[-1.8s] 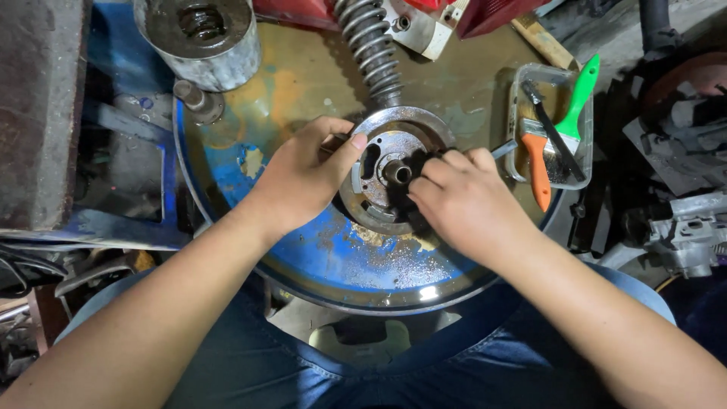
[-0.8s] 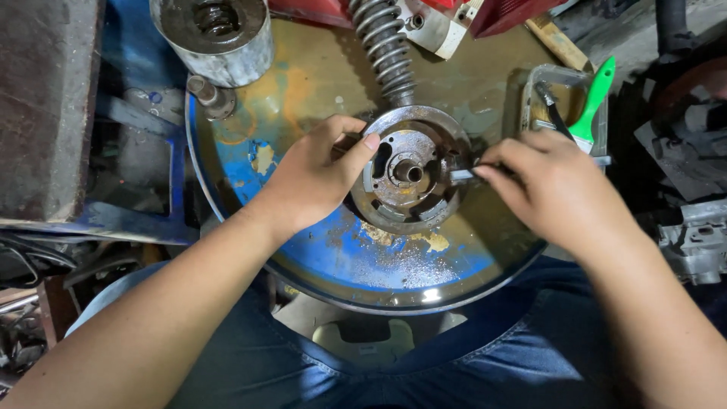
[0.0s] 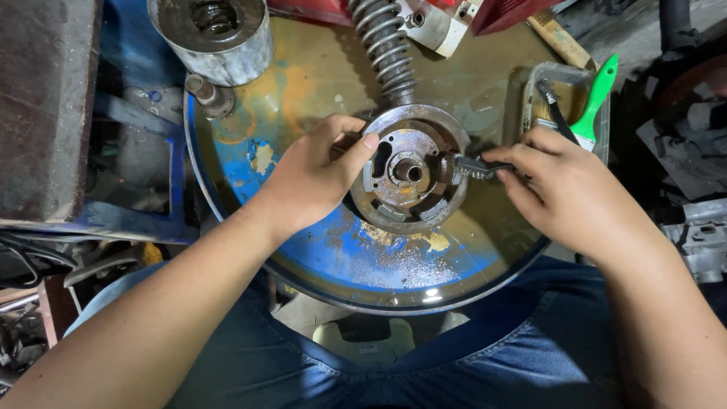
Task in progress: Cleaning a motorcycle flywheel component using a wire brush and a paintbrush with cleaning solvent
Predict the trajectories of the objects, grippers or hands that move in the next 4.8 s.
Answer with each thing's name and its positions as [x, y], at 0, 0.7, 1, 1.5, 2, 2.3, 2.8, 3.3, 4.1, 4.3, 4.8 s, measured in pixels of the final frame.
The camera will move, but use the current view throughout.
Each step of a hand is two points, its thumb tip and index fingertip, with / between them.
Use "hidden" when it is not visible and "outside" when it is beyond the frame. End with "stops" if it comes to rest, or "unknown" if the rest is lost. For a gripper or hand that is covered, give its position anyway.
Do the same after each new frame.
small dark-handled wire brush: [508, 168] [503, 170] [499, 178] [475, 177] [455, 177] [457, 176] [463, 169] [462, 171] [475, 174] [478, 162] [479, 164]
left hand: [374, 137]/[366, 131] [375, 138]/[367, 131] [374, 139]/[367, 133] [376, 137]/[368, 131] [375, 139]/[364, 130] [375, 139]/[366, 131] [374, 141]/[368, 138] [375, 141]/[371, 145] stops
right hand: [504, 178]/[486, 153] [489, 182]/[482, 165] [483, 192]/[474, 174] [470, 190]/[461, 173] [453, 194]/[434, 182] [448, 188]/[424, 186] [467, 174]/[444, 172] [455, 178]/[447, 177] [442, 205]/[425, 193] [453, 185]/[436, 179] [444, 198]/[430, 184]

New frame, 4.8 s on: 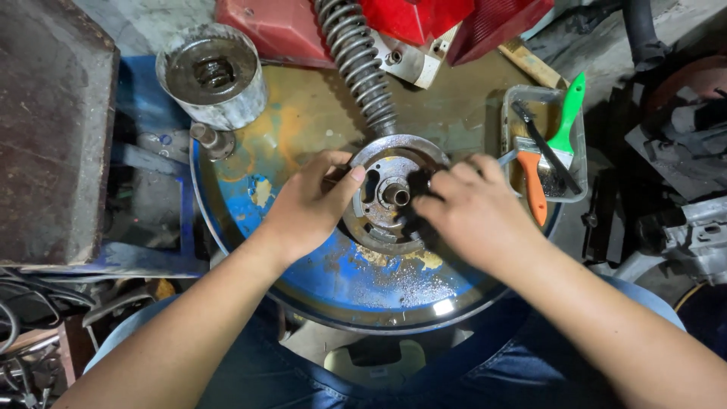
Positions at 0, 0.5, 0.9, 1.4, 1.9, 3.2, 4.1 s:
small dark-handled wire brush: [463, 182] [468, 196] [451, 189] [436, 196] [444, 183] [433, 196] [432, 195]
left hand: [361, 171]/[358, 172] [364, 169]/[355, 168] [363, 173]/[360, 175] [367, 184]/[362, 167] [344, 199]/[365, 155] [352, 205]/[360, 158] [355, 204]/[362, 154]
right hand: [434, 216]/[419, 204] [426, 217]/[434, 199] [446, 197]/[442, 201] [432, 213]/[419, 214] [437, 191]/[432, 196] [421, 216]/[418, 211] [423, 214]/[426, 215]

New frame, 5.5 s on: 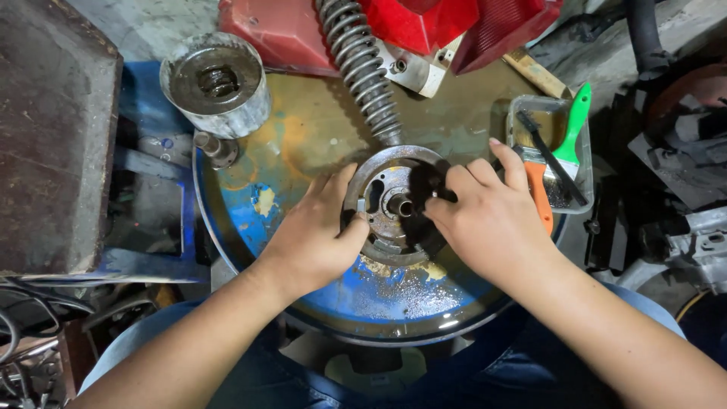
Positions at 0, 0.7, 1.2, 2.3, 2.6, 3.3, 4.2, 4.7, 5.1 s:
small dark-handled wire brush: [448, 195] [448, 193] [441, 196] [435, 207] [436, 204] [436, 206] [448, 191] [433, 210] [436, 206]
right hand: [432, 203]/[437, 209] [445, 198]/[442, 211] [439, 205]/[437, 212] [418, 226]/[421, 224] [417, 232]/[422, 223] [421, 231]/[423, 226] [431, 202]/[439, 203] [429, 221]/[424, 225] [426, 225]/[429, 227]

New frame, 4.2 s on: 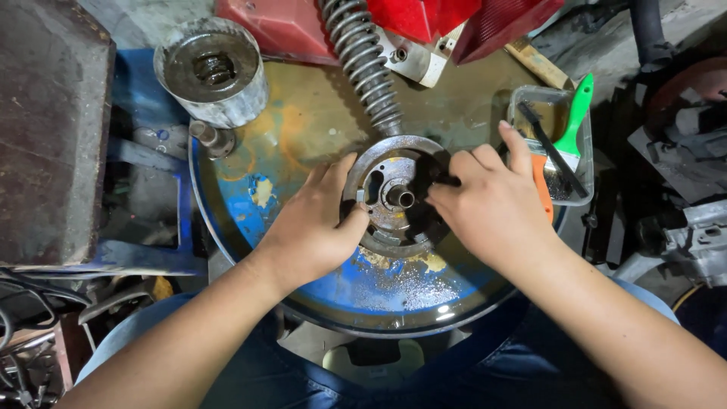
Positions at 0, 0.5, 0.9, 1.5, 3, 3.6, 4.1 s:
small dark-handled wire brush: [449, 182] [433, 201] [436, 197] [435, 195] [435, 198] [437, 195] [442, 190]
right hand: [432, 193]/[439, 194] [429, 212]/[424, 216] [426, 216]/[429, 218] [423, 217]/[431, 217] [416, 213]/[427, 211] [419, 222]/[432, 217] [428, 206]/[434, 205]

